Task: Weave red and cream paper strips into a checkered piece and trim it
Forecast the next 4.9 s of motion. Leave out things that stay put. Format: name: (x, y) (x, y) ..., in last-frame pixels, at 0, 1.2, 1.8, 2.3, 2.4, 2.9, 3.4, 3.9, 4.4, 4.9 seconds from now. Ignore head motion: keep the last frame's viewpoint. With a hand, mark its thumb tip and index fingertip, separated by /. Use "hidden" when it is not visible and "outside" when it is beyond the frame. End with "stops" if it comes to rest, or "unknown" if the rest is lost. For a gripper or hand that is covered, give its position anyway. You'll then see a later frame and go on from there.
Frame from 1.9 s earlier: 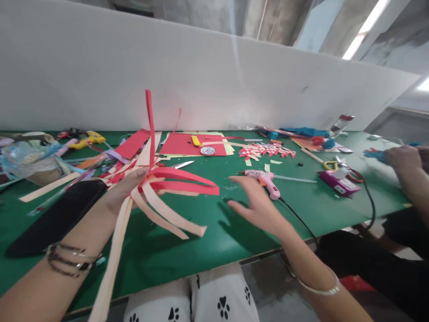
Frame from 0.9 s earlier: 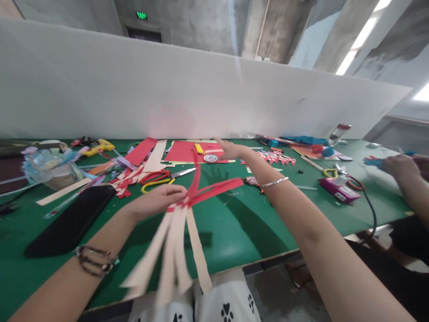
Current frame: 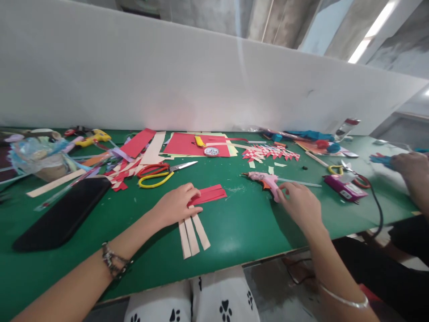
red and cream woven paper strip piece: (193, 209) (188, 211) (188, 210) stops
pink hot glue gun: (267, 180) (267, 180) (267, 180) (267, 180) (267, 180) (265, 179) (260, 168) (213, 185) stops
left hand: (192, 209)/(188, 200) (167, 249)/(181, 215) (168, 248)/(182, 216) (182, 211)/(180, 195) (185, 204)/(180, 199) (176, 196)/(172, 212) (166, 194)/(171, 207) (163, 192)/(163, 211) (163, 192)/(152, 209) (164, 192)/(167, 208)
right hand: (268, 191)/(268, 194) (189, 217)/(186, 196) (198, 200)/(200, 203) (188, 191)/(186, 195) (187, 190)/(185, 194) (265, 189)/(272, 193) (255, 188)/(260, 181) (210, 202)/(221, 189) (209, 203)/(215, 193) (215, 201)/(217, 193)

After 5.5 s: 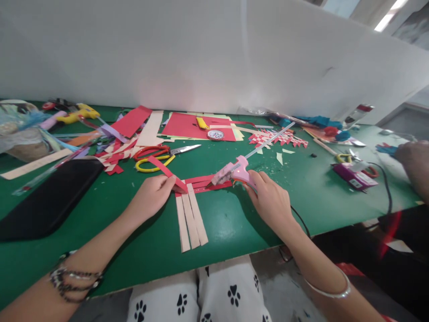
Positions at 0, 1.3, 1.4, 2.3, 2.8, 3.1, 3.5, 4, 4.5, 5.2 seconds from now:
pink hot glue gun: (235, 171) (263, 172) (266, 172) (281, 167) stops
left hand: (168, 177)/(173, 193) (167, 178)/(172, 193) (167, 177)/(169, 195) (165, 178)/(176, 193) (178, 222)/(186, 207) (176, 229)/(185, 205) (173, 239)/(185, 203) (174, 242)/(186, 203) (176, 242)/(187, 204) (175, 245)/(190, 205)
right hand: (236, 186)/(239, 179) (264, 187)/(268, 179) (265, 186)/(270, 178) (183, 170)/(183, 166) (209, 182)/(206, 180) (210, 185)/(207, 183) (216, 183)/(210, 184) (216, 185)/(209, 187) (218, 184)/(211, 185) (220, 183)/(213, 183)

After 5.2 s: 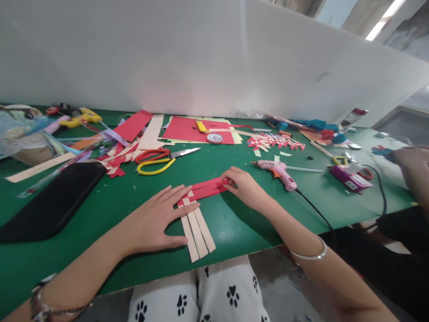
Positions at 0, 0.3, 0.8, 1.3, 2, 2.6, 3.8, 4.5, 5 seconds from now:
right hand: (219, 185)/(212, 185) (219, 187)/(212, 186) (218, 187)/(214, 191) (219, 186)/(214, 189) (187, 217)/(181, 206) (200, 210)/(196, 200) (215, 208)/(213, 194) (216, 210)/(216, 193) (223, 194)/(214, 184)

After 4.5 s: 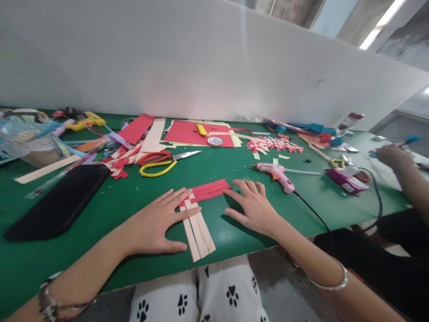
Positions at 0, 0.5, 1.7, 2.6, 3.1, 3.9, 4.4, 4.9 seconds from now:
pink hot glue gun: (276, 173) (276, 173) (276, 173) (279, 149) (219, 172) (216, 173) (219, 172) (213, 172)
right hand: (216, 211)/(216, 195) (223, 196)/(215, 186) (193, 172)/(197, 179) (273, 169)/(276, 165) (213, 189)/(222, 179) (216, 186)/(220, 180) (219, 185)/(221, 178) (213, 185)/(216, 177)

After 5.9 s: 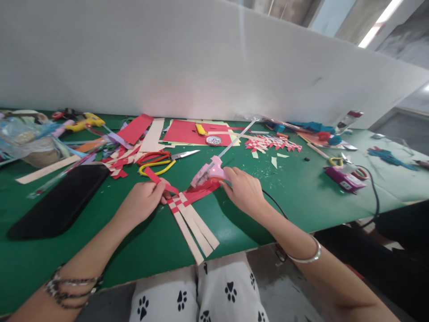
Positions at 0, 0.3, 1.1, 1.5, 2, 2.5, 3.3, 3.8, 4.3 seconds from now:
pink hot glue gun: (211, 171) (217, 169) (232, 164) (239, 162) (266, 156) (268, 168) stops
left hand: (156, 182)/(156, 203) (158, 182)/(156, 205) (158, 182)/(157, 203) (158, 181)/(157, 202) (158, 182)/(158, 201) (165, 186)/(162, 198) (167, 223)/(176, 208) (167, 227)/(176, 208) (168, 227)/(176, 208)
right hand: (214, 183)/(215, 177) (218, 180)/(220, 177) (233, 176)/(236, 173) (238, 173)/(241, 170) (257, 170)/(265, 168) (184, 192)/(185, 171) (202, 173)/(197, 175) (207, 176)/(200, 178) (207, 177)/(200, 180)

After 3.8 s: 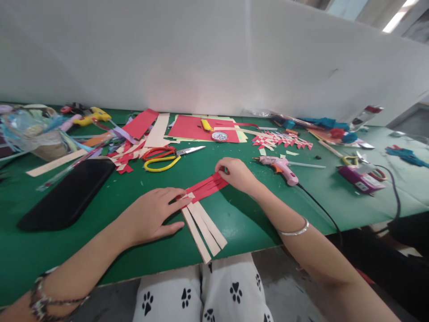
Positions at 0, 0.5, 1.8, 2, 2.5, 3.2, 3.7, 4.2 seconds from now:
right hand: (213, 173)/(206, 175) (213, 173)/(206, 177) (216, 173)/(208, 173) (197, 183)/(189, 187) (198, 188)/(185, 192) (202, 186)/(192, 191) (204, 187)/(188, 190) (214, 181)/(204, 185)

